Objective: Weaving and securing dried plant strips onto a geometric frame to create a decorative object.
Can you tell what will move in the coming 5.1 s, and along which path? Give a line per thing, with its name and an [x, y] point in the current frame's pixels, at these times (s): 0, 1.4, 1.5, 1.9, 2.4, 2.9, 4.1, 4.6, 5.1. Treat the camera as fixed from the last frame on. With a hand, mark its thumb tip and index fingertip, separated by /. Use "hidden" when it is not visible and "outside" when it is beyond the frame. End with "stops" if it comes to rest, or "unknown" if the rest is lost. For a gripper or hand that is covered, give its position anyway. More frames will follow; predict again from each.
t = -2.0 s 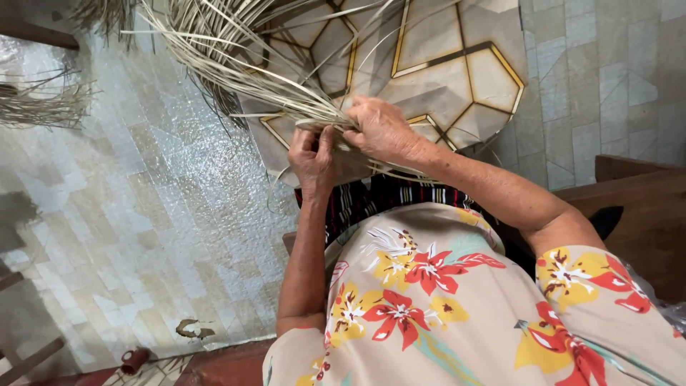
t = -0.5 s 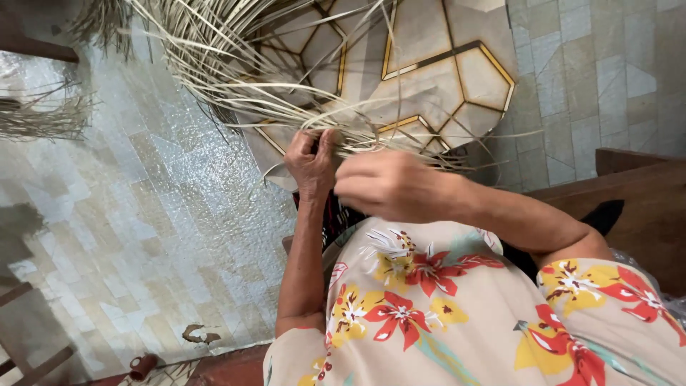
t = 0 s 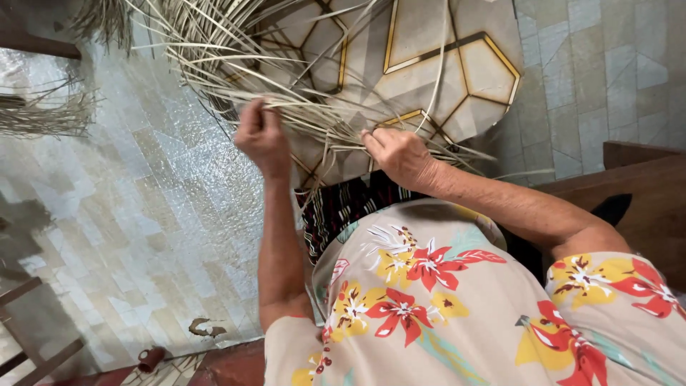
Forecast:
partly woven bundle of dried strips: [348, 137] [340, 131] [340, 131] [336, 125] [333, 126] [336, 128] [325, 155] stops
single dried plant strip: hidden hidden hidden hidden [324, 2] outside [368, 136] [338, 144] [355, 110]
left hand: [269, 105]/[273, 100] [302, 112]/[294, 114] [333, 127]/[316, 124] [332, 123]/[320, 127] [332, 128]/[317, 125] [329, 159]/[349, 153] [158, 95]/[151, 95] [339, 152]/[337, 143] [307, 169]/[308, 173]
right hand: [368, 144]/[366, 137] [362, 147]/[356, 136] [360, 147]/[355, 135] [459, 79]/[466, 88] outside/[356, 2] [315, 54]/[319, 70] [561, 168]/[557, 168] [347, 149]/[352, 153] unknown

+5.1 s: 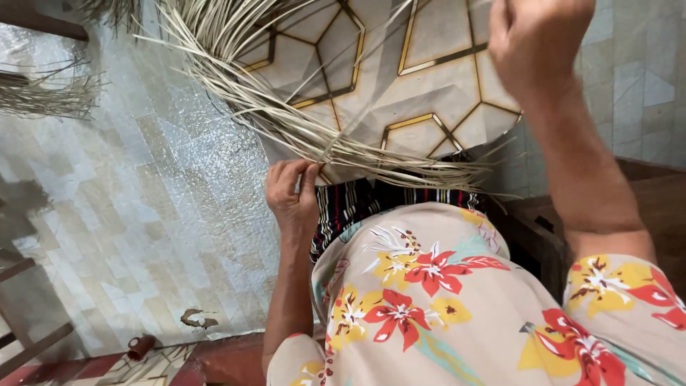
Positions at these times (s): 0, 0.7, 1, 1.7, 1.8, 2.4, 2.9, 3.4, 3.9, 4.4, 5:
partly woven bundle of dried strips: [338, 148] [371, 105] [363, 113] [347, 110] [337, 109] [349, 111] [355, 112] [341, 107] [341, 106] [343, 107] [357, 111]
single dried plant strip: [370, 107] [397, 64] [393, 81] [390, 74] hidden hidden hidden hidden hidden hidden hidden
left hand: [317, 165]/[318, 168] [354, 102]/[350, 105] [348, 127]/[347, 127] [343, 123]/[344, 125] [339, 125]/[343, 128] [341, 121]/[344, 122] [344, 122]/[344, 127] [343, 122]/[345, 123] [345, 122]/[345, 121] stops

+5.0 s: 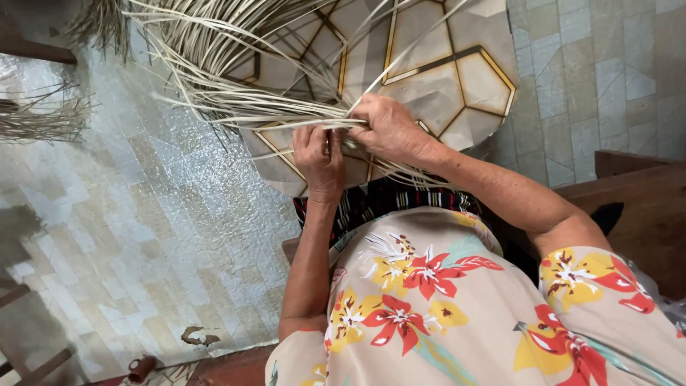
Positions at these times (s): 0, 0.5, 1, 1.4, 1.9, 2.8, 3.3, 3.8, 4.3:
left hand: [335, 126]/[331, 127] [331, 125]/[332, 130] [329, 120]/[333, 133] [334, 121]/[333, 135] [344, 123]/[338, 129] [343, 132]/[332, 128] [344, 128]/[333, 130] [325, 135]/[328, 135] [320, 146]/[322, 143]
right hand: [355, 132]/[360, 128] [339, 127]/[333, 130] [345, 109]/[351, 111] [360, 135]/[361, 119] [368, 154]/[363, 117] [375, 154]/[377, 156] [385, 33]/[386, 39] outside/[325, 3] outside

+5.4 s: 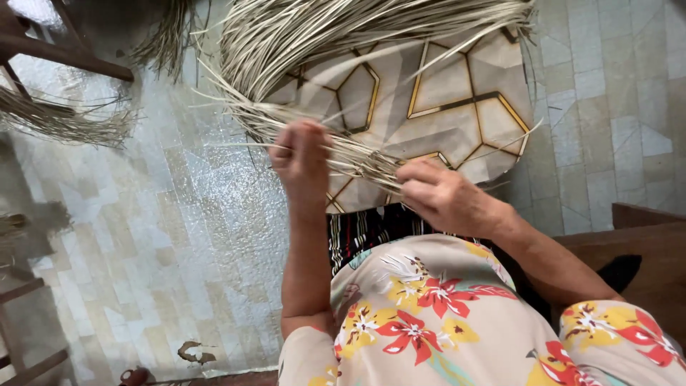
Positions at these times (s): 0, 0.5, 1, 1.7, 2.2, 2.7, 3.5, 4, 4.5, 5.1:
partly woven bundle of dried strips: [375, 164] [369, 164] [369, 164] [369, 164] [369, 164] [369, 164] [349, 160] [352, 159] [360, 160] [347, 157]
single dried plant strip: [359, 172] [381, 160] [442, 120] [372, 153] [359, 161] [363, 144] [387, 114] [380, 119] [382, 117] hidden
left hand: [308, 126]/[321, 134] [226, 116]/[239, 114] [243, 112]/[197, 118] [363, 160]/[367, 156] [355, 166]/[356, 166] [339, 188]/[339, 193] [350, 173]/[353, 172] [351, 168]/[354, 167] stops
right hand: [401, 197]/[406, 200] [527, 205]/[517, 202] [606, 209]/[605, 209] [371, 167]/[377, 163] [370, 151]/[376, 155] unknown

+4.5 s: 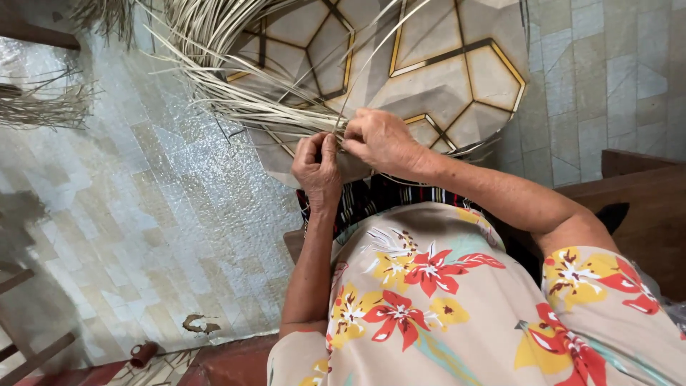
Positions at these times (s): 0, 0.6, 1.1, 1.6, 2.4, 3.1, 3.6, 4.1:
partly woven bundle of dried strips: [337, 129] [320, 128] [341, 132] [343, 132] [339, 162] [340, 171] [343, 162] [383, 130]
left hand: [329, 135]/[332, 135] [330, 134]/[332, 136] [336, 133]/[336, 142] [335, 131]/[335, 142] [305, 155]/[317, 135] [261, 123]/[281, 109] [257, 112]/[272, 102] unknown
right hand: [344, 145]/[357, 144] [322, 141]/[321, 140] [357, 139]/[356, 134] [363, 159]/[347, 138] [358, 180]/[358, 177] [392, 112]/[370, 114] [357, 183]/[341, 161] [391, 166]/[386, 174]

